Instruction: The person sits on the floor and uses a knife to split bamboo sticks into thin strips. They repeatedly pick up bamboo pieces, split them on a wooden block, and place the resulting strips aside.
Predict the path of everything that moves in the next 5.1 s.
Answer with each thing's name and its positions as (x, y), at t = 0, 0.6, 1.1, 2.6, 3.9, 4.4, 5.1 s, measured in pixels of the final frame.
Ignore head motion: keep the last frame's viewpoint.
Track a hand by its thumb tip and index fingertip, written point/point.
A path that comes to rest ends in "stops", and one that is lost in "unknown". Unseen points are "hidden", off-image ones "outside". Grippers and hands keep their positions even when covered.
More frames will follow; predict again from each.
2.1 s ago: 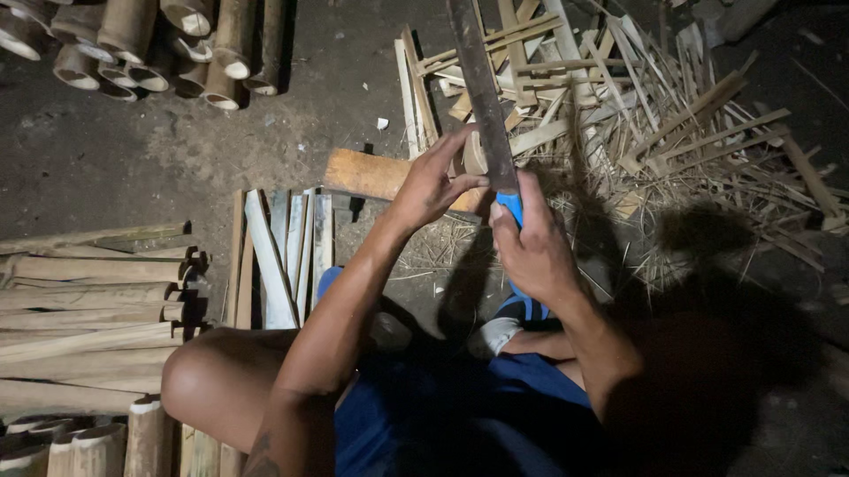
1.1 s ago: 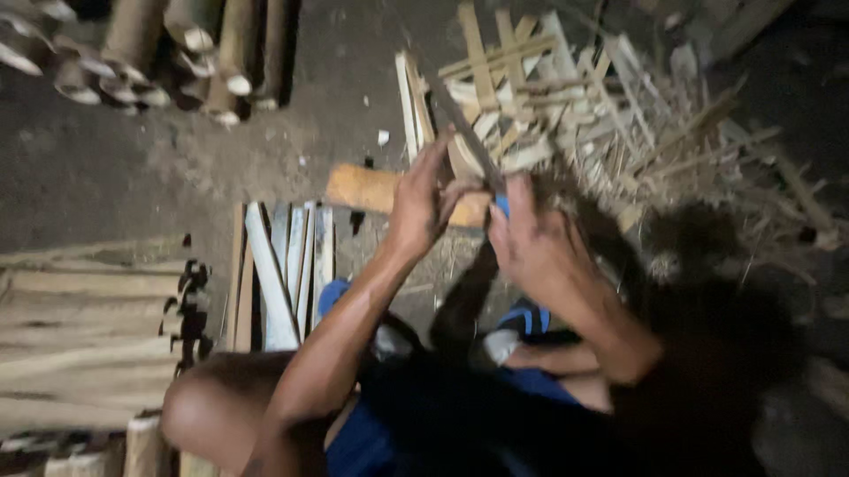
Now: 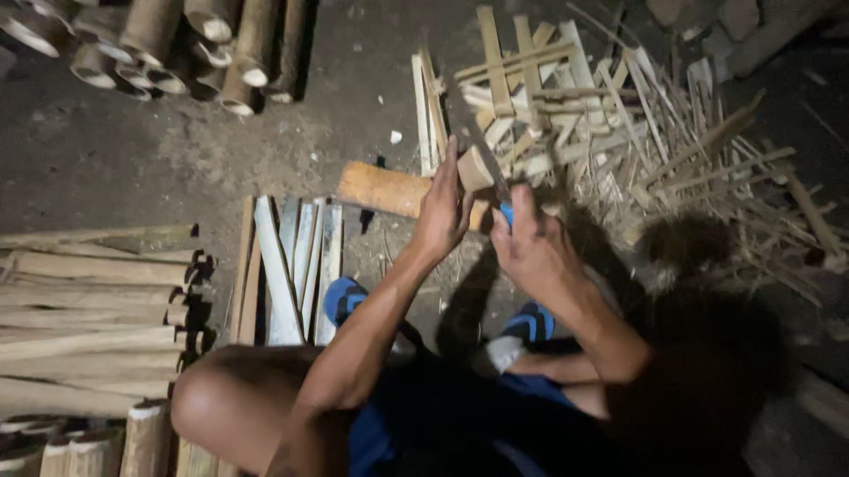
large knife with blue handle: (488, 162) (482, 111) (474, 171) (467, 145) (489, 225) (441, 193) (442, 196)
pale bamboo slat: (474, 172) (474, 152) (470, 175) (409, 119) (391, 153) (423, 176) (416, 177)
left hand: (470, 192)/(448, 135) (393, 31)/outside (404, 93)/(391, 89) (373, 61)/(348, 34) (341, 109)/(325, 89) (423, 155)/(410, 150) (399, 133)/(393, 128)
right hand: (497, 218)/(511, 198) (518, 199)/(530, 175) (509, 227)/(516, 207) (480, 195)/(486, 184) (500, 275)/(511, 254) (466, 243)/(460, 256) (466, 243)/(466, 246)

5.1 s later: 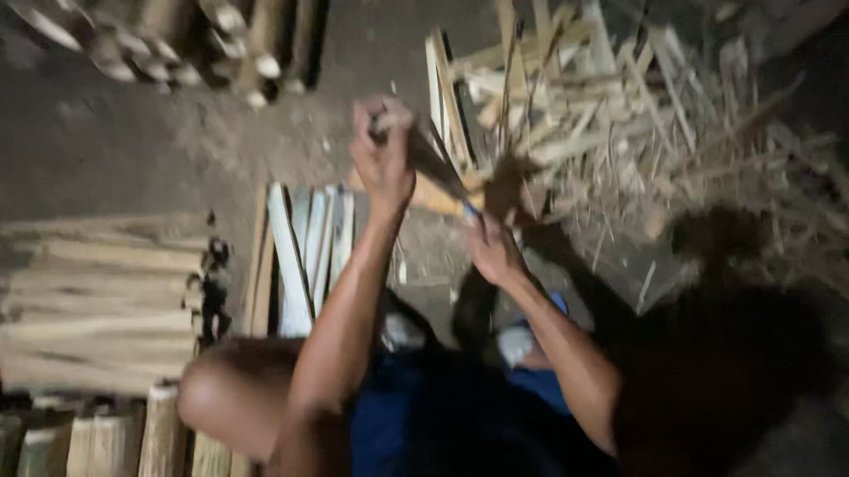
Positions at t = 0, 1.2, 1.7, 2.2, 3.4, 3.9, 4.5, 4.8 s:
large knife with blue handle: (451, 172) (465, 206) (448, 148) (484, 197) (491, 204) (499, 192) (436, 193) (487, 196)
pale bamboo slat: (422, 152) (406, 131) (426, 120) (427, 133) (376, 80) (409, 99) (420, 139) (419, 145)
left hand: (404, 104)/(397, 99) (369, 94)/(367, 68) (435, 102)/(413, 93) (422, 89)/(406, 90) (398, 118)/(370, 99) (441, 129)/(434, 121) (369, 93)/(394, 93) (366, 99)/(397, 113)
right hand: (476, 221)/(476, 225) (491, 223)/(492, 242) (469, 197)/(467, 220) (489, 216)/(493, 235) (498, 231)/(500, 257) (507, 233)/(504, 257) (465, 220)/(472, 213) (497, 222)/(502, 224)

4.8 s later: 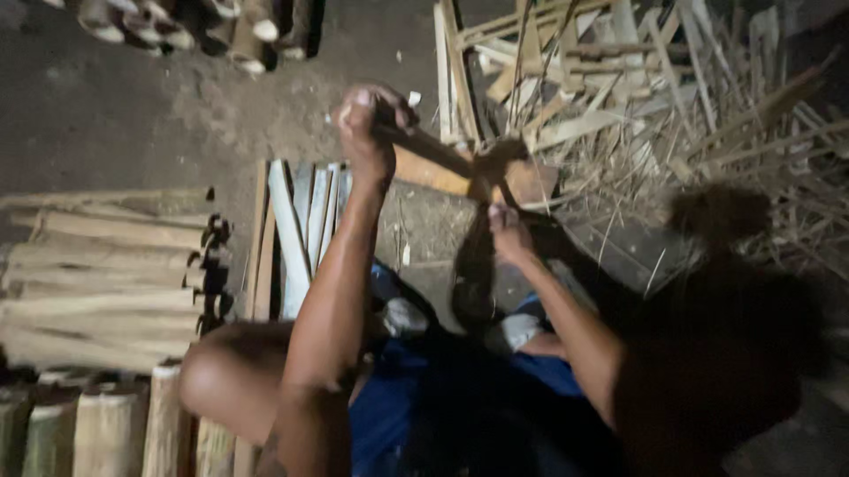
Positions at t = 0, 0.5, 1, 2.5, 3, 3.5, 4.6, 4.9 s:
large knife with blue handle: (488, 192) (491, 187) (463, 169) (448, 181) (290, 252) (241, 274) (415, 127) (519, 117)
pale bamboo slat: (418, 143) (407, 130) (427, 118) (300, 108) (160, 280) (76, 301) hidden hidden
pale bamboo slat: (291, 236) (291, 236) (291, 236) (291, 236) (291, 236) (291, 236) (320, 93) (468, 106)
left hand: (362, 97)/(395, 110) (377, 103)/(358, 58) (427, 87)/(402, 72) (316, 116)/(292, 115) (223, 275)/(211, 290) (213, 297)/(205, 302) (346, 135)/(299, 101) (476, 142)/(449, 76)
right hand: (498, 219)/(503, 220) (500, 226)/(500, 243) (482, 212)/(481, 216) (465, 214)/(468, 231) (336, 275)/(352, 289) (298, 294)/(315, 301) (436, 216)/(437, 196) (537, 217)/(540, 173)

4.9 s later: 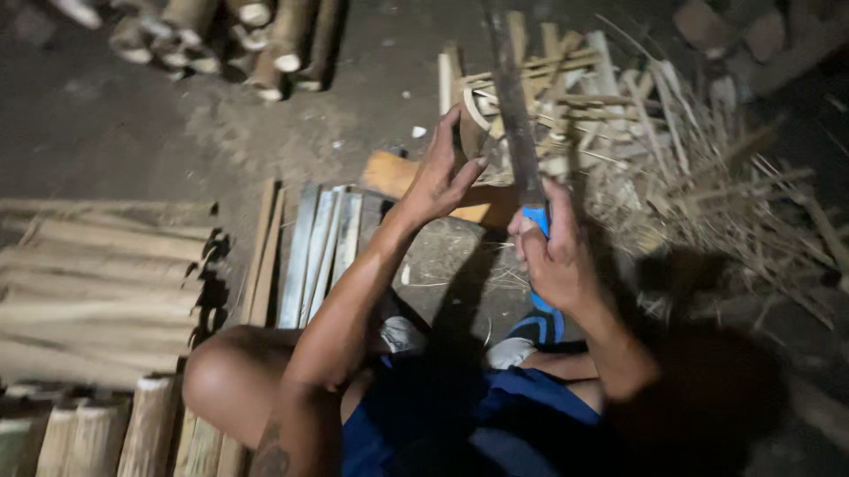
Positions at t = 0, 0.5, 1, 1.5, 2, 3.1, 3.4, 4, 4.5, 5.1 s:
large knife with blue handle: (519, 139) (524, 143) (530, 141) (520, 143) (532, 140) (492, 206) (499, 204) (488, 191) (511, 157) (549, 120)
pale bamboo slat: (474, 135) (496, 169) (507, 171) (511, 169) (517, 154) (507, 199) (519, 188) (477, 120) (497, 112) (472, 114)
left hand: (481, 162)/(460, 104) (512, 195)/(506, 137) (522, 197)/(515, 136) (517, 191)/(508, 137) (512, 184)/(498, 127) (471, 119)/(451, 123) (452, 121)/(445, 113) (479, 85)/(482, 63) (506, 86)/(500, 48) (473, 84)/(464, 45)
right hand: (532, 226)/(535, 188) (534, 223)/(538, 189) (538, 222)/(552, 180) (536, 215)/(554, 199) (549, 198)/(561, 182) (515, 224)/(529, 208) (532, 235)/(539, 213) (495, 246)/(492, 241) (512, 211)/(525, 202) (534, 197)/(546, 181)

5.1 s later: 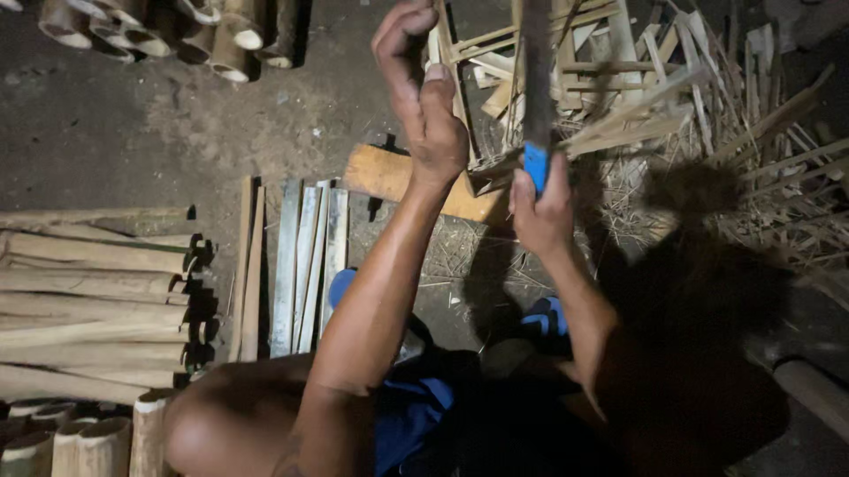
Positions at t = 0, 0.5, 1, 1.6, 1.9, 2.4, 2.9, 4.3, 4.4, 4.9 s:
large knife with blue handle: (536, 99) (486, 178) (492, 206) (490, 186) (468, 204) (501, 213) (438, 181) (469, 189) (461, 180) (469, 199)
pale bamboo slat: (448, 99) (461, 117) (457, 116) (443, 159) (443, 186) (427, 185) (422, 175) (437, 165) (438, 161) (427, 169)
left hand: (442, 77)/(428, 28) (441, 62)/(430, 14) (424, 18)/outside (431, 108)/(414, 100) (438, 166)/(424, 157) (398, 146)/(390, 144) (390, 135)/(381, 131) (425, 145)/(420, 120) (433, 142)/(421, 124) (408, 132)/(390, 119)
right hand: (522, 187)/(534, 167) (496, 233)/(504, 223) (511, 253)/(518, 242) (509, 245)/(517, 236) (485, 266)/(488, 239) (505, 250)/(515, 244) (454, 243)/(467, 234) (486, 244)/(495, 242) (481, 249)/(494, 236) (479, 246)/(495, 230)

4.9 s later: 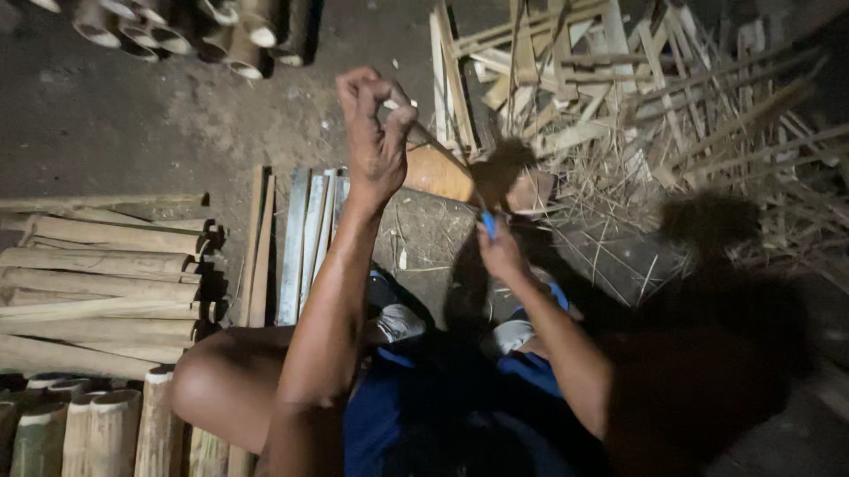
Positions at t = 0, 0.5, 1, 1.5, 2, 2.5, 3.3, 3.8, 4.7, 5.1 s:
large knife with blue handle: (472, 183) (455, 146) (499, 190) (493, 194) (490, 197) (467, 201) (470, 182) (479, 178) (495, 183) (445, 179)
pale bamboo slat: (427, 138) (432, 133) (397, 130) (419, 91) (402, 131) (399, 154) (406, 138) (416, 121) (380, 118) (273, 114)
left hand: (409, 102)/(392, 90) (410, 95)/(399, 98) (356, 104)/(339, 101) (382, 85)/(370, 63) (416, 123)/(417, 119) (339, 123)/(353, 121) (415, 120)/(372, 83) (412, 90)/(377, 73) (414, 127)/(398, 118) (314, 139)/(295, 137)
right hand: (483, 228)/(499, 213) (461, 204)/(475, 197) (496, 227)/(505, 226) (499, 239)/(499, 242) (490, 234)/(505, 223) (470, 219)/(481, 205) (485, 230)/(499, 206) (490, 219)/(496, 218) (496, 229)/(506, 215) (462, 226)/(468, 216)

